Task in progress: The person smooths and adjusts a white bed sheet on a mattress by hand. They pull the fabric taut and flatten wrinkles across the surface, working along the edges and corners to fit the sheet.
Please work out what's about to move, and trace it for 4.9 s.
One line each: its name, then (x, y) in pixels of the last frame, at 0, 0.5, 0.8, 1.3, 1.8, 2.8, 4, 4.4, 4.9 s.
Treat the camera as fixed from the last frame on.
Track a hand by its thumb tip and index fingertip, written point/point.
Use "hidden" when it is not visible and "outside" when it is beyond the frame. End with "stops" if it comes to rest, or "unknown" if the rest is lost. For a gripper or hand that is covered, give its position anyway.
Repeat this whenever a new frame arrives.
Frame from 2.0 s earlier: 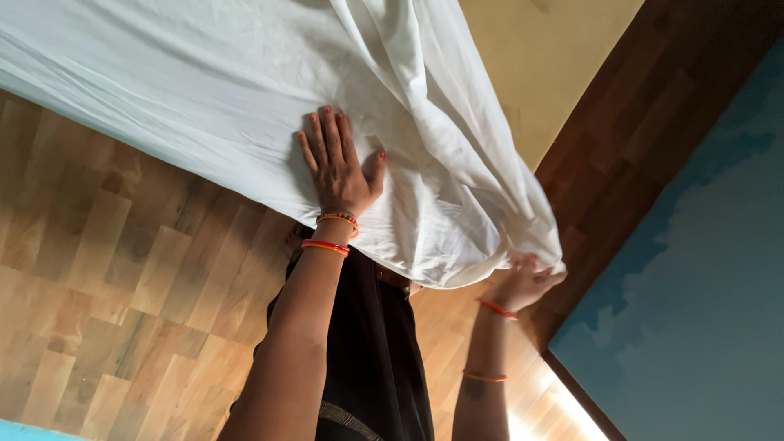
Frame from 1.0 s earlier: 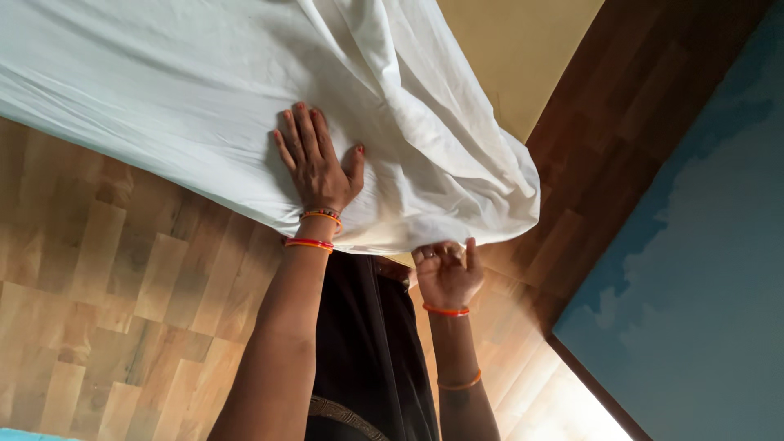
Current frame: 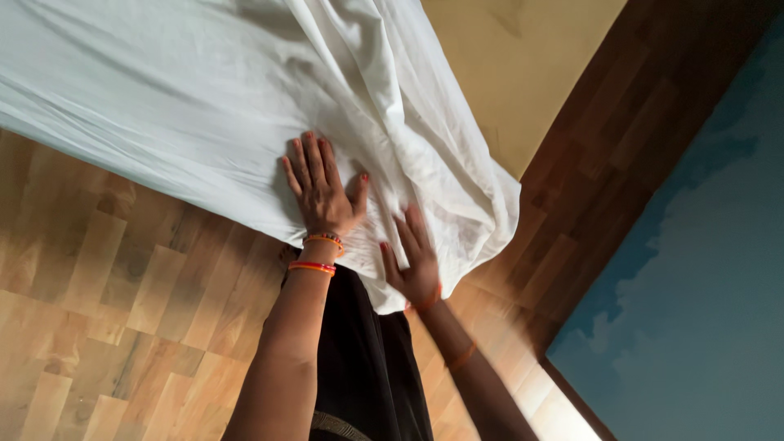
white bed sheet: (300, 123) (279, 97) (244, 72) (164, 26) outside outside outside outside outside
left hand: (363, 175)/(320, 139) (361, 173)/(319, 135) (336, 158)/(291, 117) (275, 115)/(231, 70) (187, 58)/(133, 11) outside outside outside outside
right hand: (387, 244)/(398, 216) (416, 184)/(430, 144) (395, 170)/(410, 129) (350, 138)/(369, 94) (278, 78)/(293, 27) outside outside outside outside

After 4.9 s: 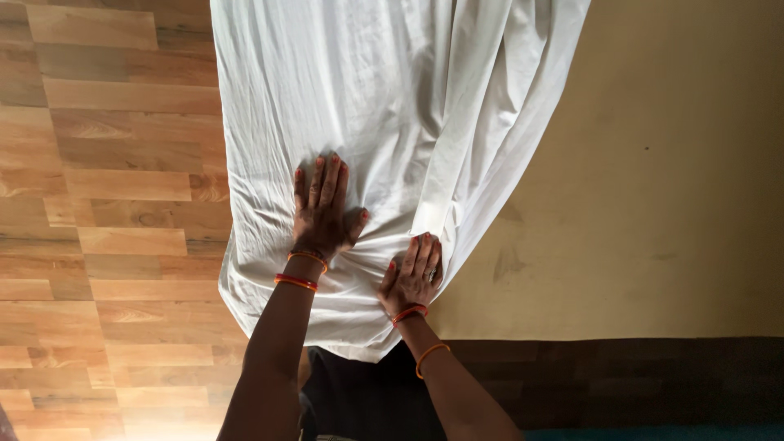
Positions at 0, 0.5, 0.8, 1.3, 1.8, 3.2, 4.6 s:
white bed sheet: (374, 147) (366, 167) (361, 173) (342, 169) (349, 177) (391, 187) (394, 168)
right hand: (394, 264)/(420, 235) (400, 260)/(418, 241) (480, 263)/(485, 255) (351, 262)/(354, 249) (408, 227)/(415, 221) (493, 217)/(531, 191) (491, 219)/(529, 193)

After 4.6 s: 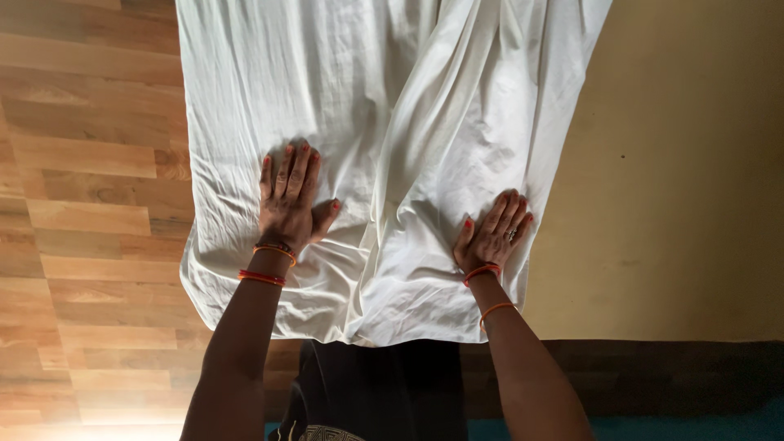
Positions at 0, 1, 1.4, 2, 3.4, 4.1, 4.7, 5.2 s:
white bed sheet: (374, 159) (376, 219) (378, 216) (402, 202) (417, 209) (409, 215) (412, 207) (416, 199)
left hand: (336, 200)/(315, 152) (435, 344)/(433, 320) (434, 340)/(434, 335) (437, 350)/(432, 358) (285, 345)/(280, 327) (284, 330)/(276, 334) (252, 341)/(249, 335) (218, 306)/(213, 309)
right hand: (470, 217)/(509, 193) (487, 212)/(506, 194) (496, 204)/(500, 197) (541, 286)/(544, 283) (473, 260)/(509, 241) (479, 262)/(508, 243) (450, 278)/(481, 259) (450, 279)/(481, 260)

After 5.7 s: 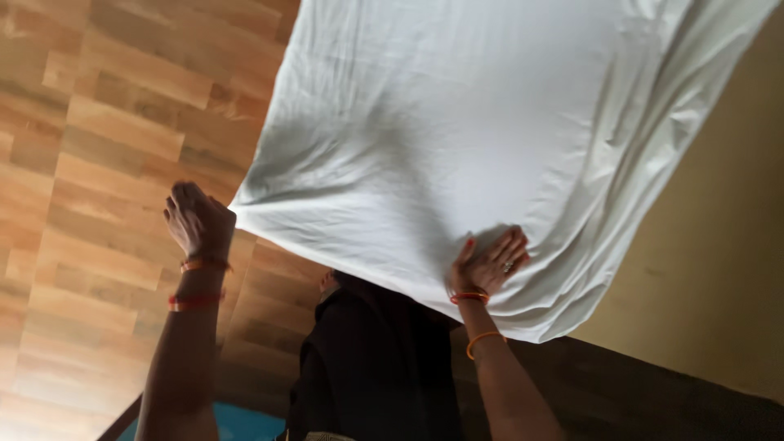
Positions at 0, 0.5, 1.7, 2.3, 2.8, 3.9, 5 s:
white bed sheet: (490, 141) (463, 143) (465, 142) (473, 111) (475, 118) (472, 137) (475, 168)
left hand: (213, 199)/(195, 188) (444, 214)/(429, 172) (455, 179)/(412, 153) (455, 174)/(412, 150) (449, 178)/(411, 152) (450, 178)/(411, 153) (544, 214)/(513, 180)
right hand: (473, 234)/(518, 226) (471, 238)/(519, 229) (467, 247)/(512, 229) (564, 230)/(587, 201) (562, 232)/(586, 202) (560, 232)/(585, 201) (634, 225)/(637, 221)

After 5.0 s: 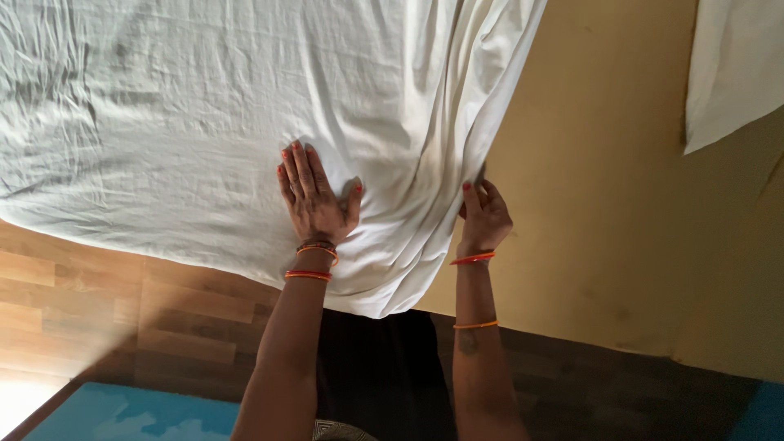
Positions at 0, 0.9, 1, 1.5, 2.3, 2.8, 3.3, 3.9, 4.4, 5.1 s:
white bed sheet: (257, 135) (239, 135) (240, 135) (264, 137) (303, 148) (329, 147) (333, 143) (332, 146) (325, 128) (334, 122)
right hand: (470, 186)/(481, 180) (424, 158)/(425, 150) (422, 156)/(416, 151) (450, 173)/(435, 160) (511, 236)/(516, 217) (545, 290)/(556, 271) (480, 187)/(518, 177) (483, 213)/(486, 218) (511, 277)/(516, 280) (475, 236)/(501, 207)

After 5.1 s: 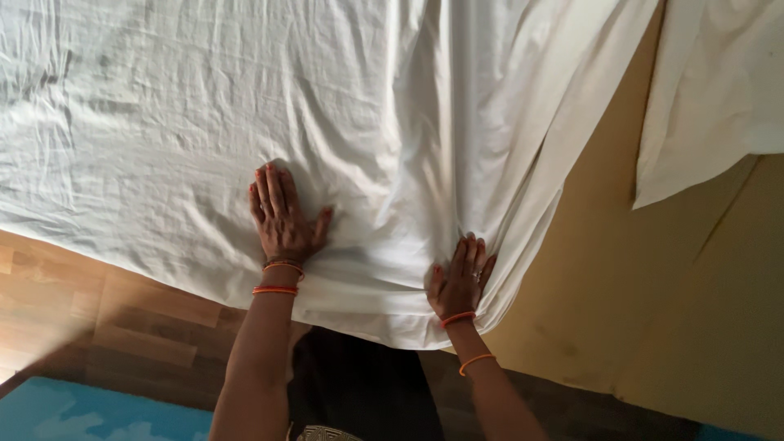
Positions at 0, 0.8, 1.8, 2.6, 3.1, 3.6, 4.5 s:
white bed sheet: (312, 147) (299, 166) (339, 212) (332, 217) (329, 224) (339, 204) (340, 185)
left hand: (328, 205)/(281, 168) (324, 206)/(280, 170) (415, 337)/(422, 328) (396, 292)/(398, 286) (416, 339)/(413, 327) (402, 355)/(406, 344) (322, 225)/(282, 205)
right hand: (439, 266)/(465, 241) (439, 267)/(467, 237) (438, 261)/(467, 233) (443, 345)/(446, 329) (447, 348)/(445, 341) (449, 352)/(455, 347) (431, 250)/(457, 218)

